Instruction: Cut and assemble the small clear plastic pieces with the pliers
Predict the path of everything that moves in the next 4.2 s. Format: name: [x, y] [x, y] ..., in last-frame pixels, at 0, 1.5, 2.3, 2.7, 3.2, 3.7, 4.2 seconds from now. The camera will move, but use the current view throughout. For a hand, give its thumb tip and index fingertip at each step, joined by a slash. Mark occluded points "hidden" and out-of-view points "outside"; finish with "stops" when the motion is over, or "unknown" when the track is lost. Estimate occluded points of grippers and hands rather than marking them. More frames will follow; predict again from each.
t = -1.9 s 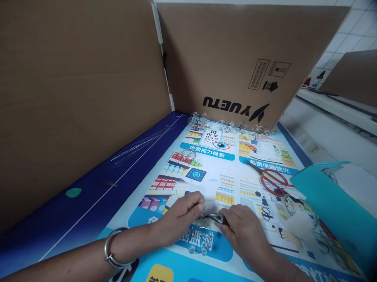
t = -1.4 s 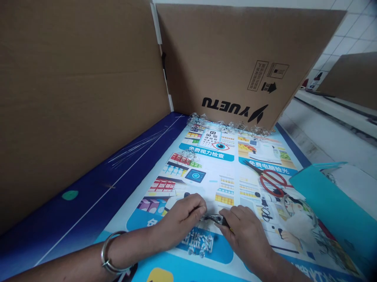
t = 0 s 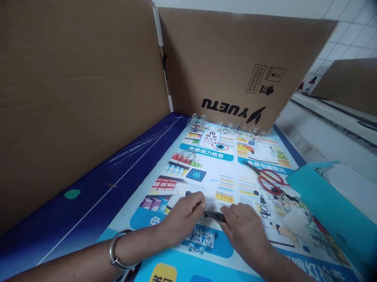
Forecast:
small metal pliers: [219, 217] [223, 217] [223, 222] [223, 221] [227, 219] [221, 226] [219, 227]
cluster of clear plastic pieces: [199, 236] [201, 236] [202, 239] [203, 240] [203, 242] stops
left hand: [206, 202]/[201, 212] [203, 214]/[206, 211] [211, 214]/[204, 224] [212, 214]/[205, 223] [205, 213]/[204, 213] [199, 230]/[196, 227] [198, 230]/[198, 225]
right hand: [222, 220]/[222, 211] [231, 221]/[229, 218] [218, 227]/[221, 230] [219, 229]/[224, 235] [222, 224]/[231, 230] [222, 232]/[228, 231] [221, 232]/[227, 232]

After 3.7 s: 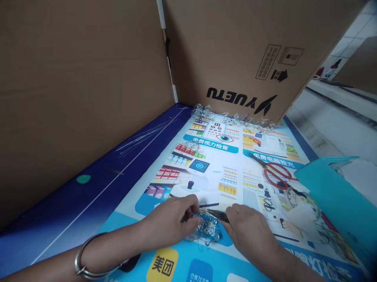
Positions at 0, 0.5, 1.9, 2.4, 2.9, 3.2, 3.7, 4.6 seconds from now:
cluster of clear plastic pieces: [204, 229] [204, 231] [202, 233] [201, 232] [201, 233] [200, 235] [200, 235] [197, 238]
left hand: [200, 219]/[197, 216] [199, 219]/[199, 214] [198, 218]/[201, 217] [198, 220]/[201, 216] [198, 221]/[201, 217] [198, 220]/[201, 217] [197, 222]/[201, 219] [195, 226]/[203, 218]

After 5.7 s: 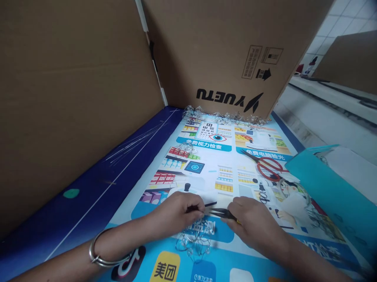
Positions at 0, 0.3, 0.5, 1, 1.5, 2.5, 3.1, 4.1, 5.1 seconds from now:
small metal pliers: [226, 214] [223, 223] [223, 222] [220, 219] stops
cluster of clear plastic pieces: [196, 237] [195, 235] [195, 236] [197, 232] [198, 234] [201, 234] [202, 233] [203, 231] [205, 236]
left hand: [203, 213]/[202, 217] [201, 208]/[198, 213] [201, 207]/[197, 213] [204, 207]/[201, 211] [205, 205]/[202, 211] [205, 205]/[201, 211] [206, 208]/[205, 215] [204, 208]/[202, 214] [203, 212]/[201, 217]
right hand: [225, 219]/[232, 220] [224, 227]/[221, 212] [227, 224]/[224, 219] [229, 221]/[226, 218] [227, 222]/[226, 219] [226, 223]/[229, 222] [227, 221]/[229, 221] [233, 219]/[230, 220] [235, 221]/[231, 222]

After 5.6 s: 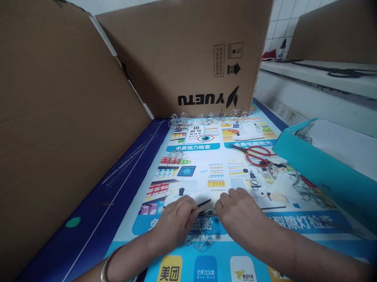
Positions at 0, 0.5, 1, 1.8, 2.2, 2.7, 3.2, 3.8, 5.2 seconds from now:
small metal pliers: [214, 212] [215, 211] [216, 208] [214, 213] [215, 213] [215, 213] [216, 209] [214, 217] [218, 202]
cluster of clear plastic pieces: [200, 231] [200, 229] [198, 229] [204, 229] [204, 228] [205, 229] [199, 225] [200, 222] [200, 220]
left hand: [195, 211]/[195, 215] [194, 210]/[197, 212] [193, 209]/[194, 214] [196, 209]/[197, 212] [195, 208]/[196, 212] [195, 209]/[196, 213] [192, 206]/[196, 210] [193, 203]/[196, 207] [191, 202]/[194, 206]
right hand: [227, 212]/[224, 213] [228, 211]/[225, 213] [229, 208]/[227, 209] [229, 213]/[225, 214] [225, 213]/[226, 214] [224, 212]/[224, 213] [219, 213]/[223, 204] [229, 215]/[223, 211] [225, 205]/[228, 202]

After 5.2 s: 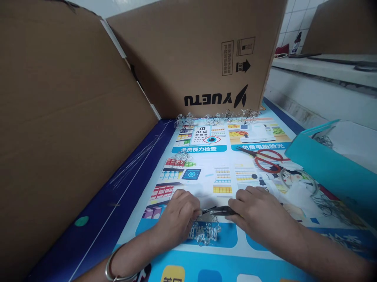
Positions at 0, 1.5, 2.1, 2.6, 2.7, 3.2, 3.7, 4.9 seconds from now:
small metal pliers: [224, 211] [219, 218] stops
cluster of clear plastic pieces: [204, 230] [205, 238] [205, 238] [204, 238] [204, 237] [207, 236] [207, 239] [206, 240]
left hand: [195, 209]/[198, 214] [201, 213]/[202, 218] [200, 215]/[203, 219] [197, 217]/[200, 219] [198, 216]/[201, 219] [199, 215]/[201, 218] [199, 218]/[202, 222] [200, 218]/[203, 221]
right hand: [232, 216]/[235, 211] [232, 216]/[229, 217] [233, 217]/[230, 217] [233, 217]/[231, 218] [233, 216]/[230, 217] [231, 217]/[229, 217] [232, 220]/[231, 221] [235, 219]/[232, 221]

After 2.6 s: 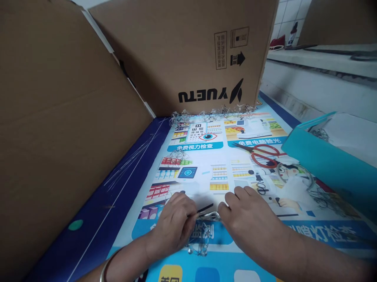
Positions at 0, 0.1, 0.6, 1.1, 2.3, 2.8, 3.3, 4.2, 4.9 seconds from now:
left hand: [193, 215]/[196, 218] [194, 215]/[197, 218] [195, 213]/[197, 217] [196, 217]/[198, 220] [196, 216]/[199, 219] [195, 221]/[199, 224] [195, 222]/[201, 225] [194, 211]/[194, 215] [195, 214]/[197, 217]
right hand: [230, 214]/[227, 215] [229, 213]/[227, 214] [227, 214]/[226, 214] [228, 217]/[227, 219] [232, 216]/[229, 219] [233, 222]/[230, 223] [233, 224]/[230, 227] [228, 218]/[230, 217] [222, 214]/[224, 211]

